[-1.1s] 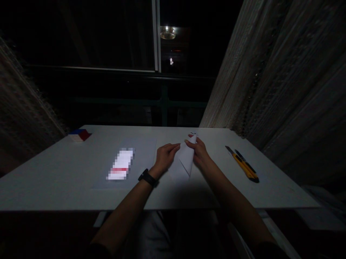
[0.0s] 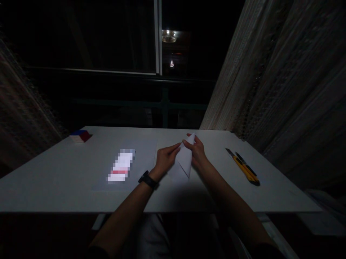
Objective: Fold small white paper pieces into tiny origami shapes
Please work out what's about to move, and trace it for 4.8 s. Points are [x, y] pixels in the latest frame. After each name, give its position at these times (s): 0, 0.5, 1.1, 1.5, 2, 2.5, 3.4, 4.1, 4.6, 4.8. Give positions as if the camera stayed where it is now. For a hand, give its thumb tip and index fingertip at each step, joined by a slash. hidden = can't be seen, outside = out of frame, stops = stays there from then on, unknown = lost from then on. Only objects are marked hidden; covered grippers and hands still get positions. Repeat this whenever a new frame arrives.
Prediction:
folded white paper: [185, 158] [180, 152] [177, 152] [178, 152] [174, 150] [175, 153] [178, 156] [175, 151] stops
left hand: [179, 150]/[180, 144] [175, 145]/[174, 139] [170, 142]/[169, 138] [172, 143]/[171, 139] [168, 141]/[168, 136] [169, 142]/[170, 136] [173, 145]/[174, 138] [169, 143]/[169, 136] stops
right hand: [184, 142]/[188, 135] [177, 133]/[182, 128] [175, 140]/[179, 134] [176, 141]/[180, 134] [170, 148]/[172, 133] [169, 149]/[172, 135] [175, 138]/[178, 130] [169, 130]/[174, 122] [167, 127]/[172, 119] [167, 126]/[172, 119]

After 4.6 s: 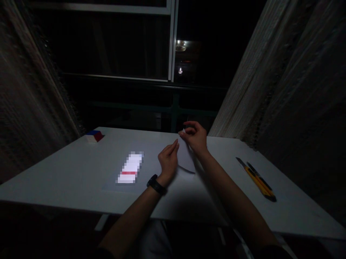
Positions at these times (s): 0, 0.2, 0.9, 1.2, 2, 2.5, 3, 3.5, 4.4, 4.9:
right hand: [179, 132]/[184, 125] [179, 131]/[184, 124] [180, 130]/[185, 125] [180, 129]/[185, 125] [180, 130]/[186, 124] [181, 129]/[187, 123] [181, 130]/[186, 125] [183, 128]/[187, 124] [183, 141]/[184, 143] [180, 138]/[184, 139]

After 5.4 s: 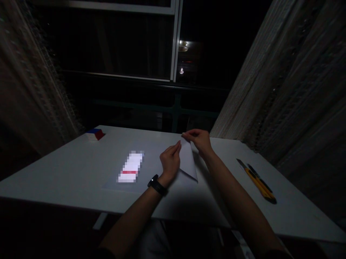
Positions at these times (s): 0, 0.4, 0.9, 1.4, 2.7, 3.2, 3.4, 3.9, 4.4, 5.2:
folded white paper: [187, 159] [187, 160] [187, 161] [187, 161] [193, 161] stops
left hand: [181, 147]/[181, 141] [181, 147]/[182, 142] [182, 148]/[183, 142] [182, 147]/[182, 142] [186, 148]/[186, 144] stops
right hand: [183, 134]/[184, 135] [184, 133]/[185, 133] [185, 130]/[187, 132] [187, 136]/[188, 139] [191, 144]/[192, 148] [193, 143]/[193, 147] [193, 144]/[194, 147] [193, 143]/[193, 147] [194, 143]/[196, 147] [192, 145]/[192, 149]

